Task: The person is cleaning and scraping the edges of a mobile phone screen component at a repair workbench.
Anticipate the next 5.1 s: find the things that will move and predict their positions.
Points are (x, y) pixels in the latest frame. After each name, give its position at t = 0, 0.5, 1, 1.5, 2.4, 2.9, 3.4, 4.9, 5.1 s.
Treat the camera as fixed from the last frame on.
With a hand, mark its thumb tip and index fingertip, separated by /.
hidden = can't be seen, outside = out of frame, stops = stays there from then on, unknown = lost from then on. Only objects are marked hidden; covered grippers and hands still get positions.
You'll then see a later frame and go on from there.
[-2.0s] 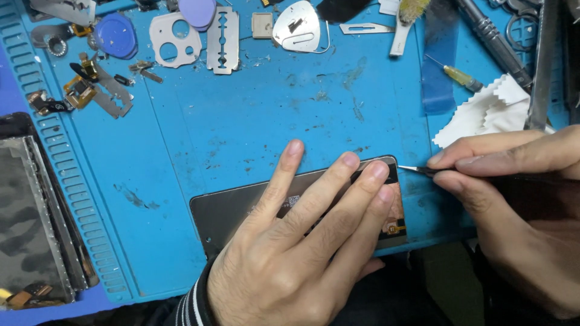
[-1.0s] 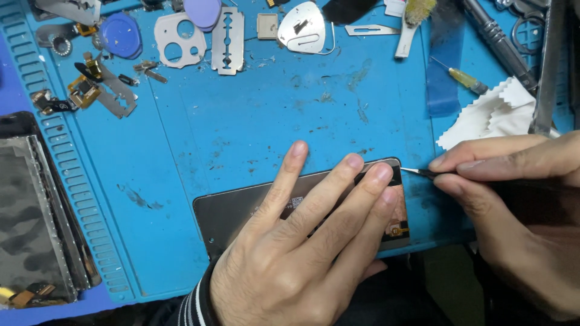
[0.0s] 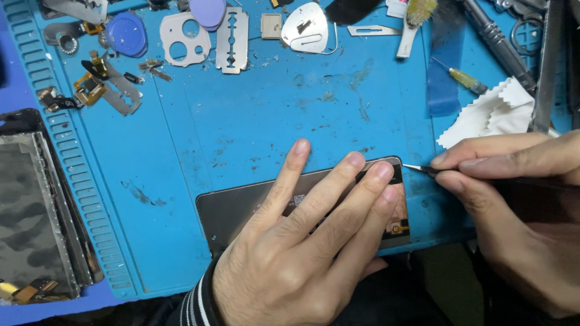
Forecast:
black curved tweezers: (506, 179) (508, 180) (505, 181) (505, 183) (505, 186) (504, 186) (507, 187) (457, 141) (450, 143)
left hand: (378, 254)/(394, 191) (377, 256)/(395, 192) (376, 256)/(393, 192) (376, 257)/(393, 192) (377, 259)/(393, 194) (375, 258)/(392, 194) (376, 258)/(394, 196) (379, 274)/(402, 206) (378, 278)/(411, 214)
right hand: (445, 176)/(457, 173) (447, 176)/(456, 172) (445, 181)/(459, 172) (445, 184)/(451, 174) (446, 185)/(475, 163) (443, 188)/(454, 166) (445, 187)/(469, 163) (468, 189)/(503, 151) outside

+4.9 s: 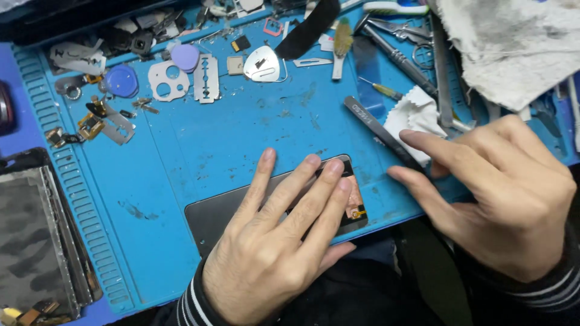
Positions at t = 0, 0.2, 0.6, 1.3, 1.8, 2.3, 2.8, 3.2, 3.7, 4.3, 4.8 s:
dirty off-white rag: (512, 47) (512, 47) (523, 5) outside stops
metal spudger with flat blade: hidden hidden hidden hidden (544, 79) (452, 196) (432, 207) (437, 185) (408, 214) (403, 263) (562, 240)
left hand: (345, 248)/(346, 182) (346, 252)/(352, 185) (341, 256)/(348, 189) (343, 255)/(346, 187) (343, 254)/(346, 188) (339, 238)/(342, 180) (339, 211)/(344, 179) (341, 216)/(346, 181) (343, 239)/(341, 245) (333, 291)/(320, 304) outside
right hand: (400, 169)/(410, 135) (505, 101)/(517, 83) (557, 16)/outside (550, 48)/outside (568, 95)/(558, 78) (397, 172)/(438, 164) (381, 181)/(385, 175) (398, 181)/(413, 159) (382, 220)/(365, 212) (404, 260)/(388, 263) (494, 233)/(518, 225)

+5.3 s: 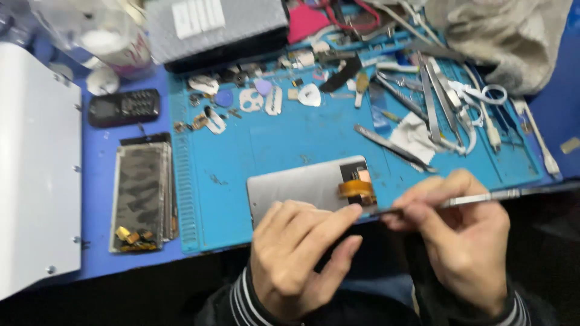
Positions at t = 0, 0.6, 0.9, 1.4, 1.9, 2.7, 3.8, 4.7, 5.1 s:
metal spudger with flat blade: (480, 198) (467, 254) (494, 224) (459, 222) (450, 234) (453, 253) (455, 257) (446, 246) (452, 256)
left hand: (355, 235)/(356, 207) (360, 242)/(349, 253) (368, 257)/(341, 275) (375, 221)/(364, 195) (360, 208)/(369, 186) (364, 211)/(370, 185) (364, 214)/(368, 187) (361, 216)/(365, 189) (359, 216)/(365, 188)
right hand: (413, 210)/(429, 203) (413, 263)/(427, 245) (456, 216)/(464, 214) (399, 202)/(421, 195) (409, 222)/(414, 218) (412, 225)/(392, 217) (423, 243)/(405, 234) (407, 243)/(400, 219) (416, 248)/(401, 229)

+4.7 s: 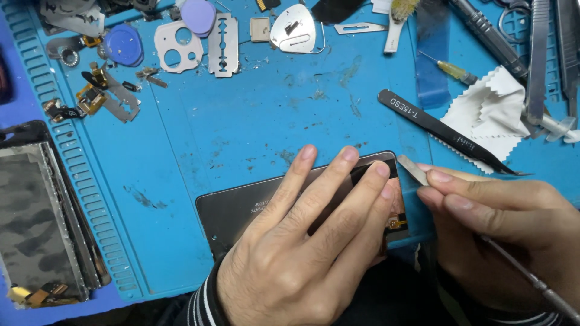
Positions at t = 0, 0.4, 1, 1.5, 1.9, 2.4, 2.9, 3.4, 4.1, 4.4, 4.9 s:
metal spudger with flat blade: (500, 251) (500, 253) (499, 252) (499, 253) (508, 242) (515, 230) (530, 245) (512, 287) (464, 293) (505, 296) (462, 304)
left hand: (380, 233)/(394, 190) (377, 234)/(394, 188) (377, 232)/(391, 188) (376, 231)/(389, 190) (376, 231)/(389, 191) (375, 238)/(391, 193) (380, 253)/(394, 200) (375, 261)/(383, 209) (360, 245)/(376, 209) (369, 245)/(379, 206) (393, 254)/(392, 191)
right hand: (435, 226)/(432, 196) (444, 227)/(428, 199) (436, 237)/(428, 199) (430, 224)/(436, 200) (431, 197)/(469, 196) (440, 187)/(478, 191) (437, 200)/(499, 200) (409, 195)/(453, 211) (414, 186)/(415, 223) (424, 199)/(470, 228) (396, 215)/(411, 232)

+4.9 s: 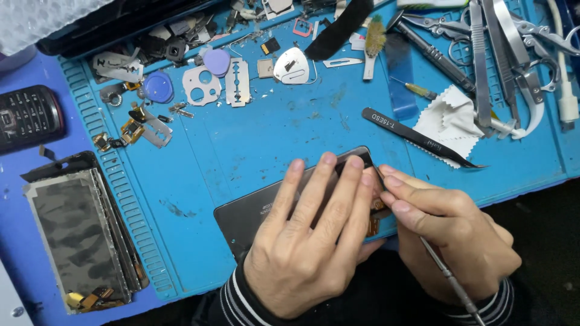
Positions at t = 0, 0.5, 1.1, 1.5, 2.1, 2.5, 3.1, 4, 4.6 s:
metal spudger with flat blade: (440, 264) (430, 260) (462, 240) (434, 250) (487, 213) (489, 211) (462, 248) (477, 245) (480, 216)
left hand: (379, 227)/(369, 174) (368, 214)/(371, 177) (363, 215)/(365, 174) (357, 214)/(364, 176) (373, 229)/(368, 181) stops
right hand: (380, 200)/(392, 210) (375, 189)/(389, 200) (385, 177)/(414, 191) (378, 171)/(394, 191) (401, 169)/(446, 179) (398, 172)/(444, 179) (385, 178)/(409, 192) (394, 175)/(438, 185) (390, 176)/(435, 182)

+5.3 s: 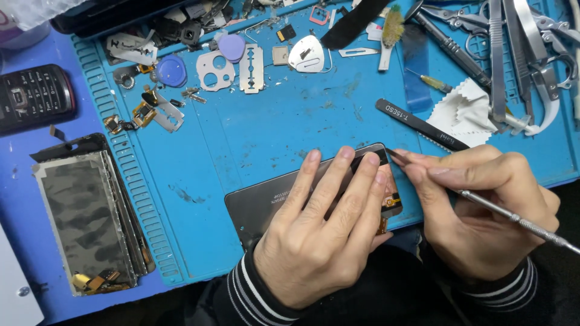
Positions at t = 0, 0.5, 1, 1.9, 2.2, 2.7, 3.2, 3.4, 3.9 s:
metal spudger with flat blade: (497, 209) (486, 236) (498, 206) (480, 237) (496, 198) (488, 219) (500, 165) (487, 154) (473, 168)
right hand: (407, 169)/(450, 177) (406, 176)/(433, 189) (408, 168)/(454, 175) (401, 176)/(427, 188) (419, 167)/(467, 172) (404, 174)/(442, 174) (435, 154)/(474, 139) (426, 151)/(464, 133) (411, 154)/(452, 145)

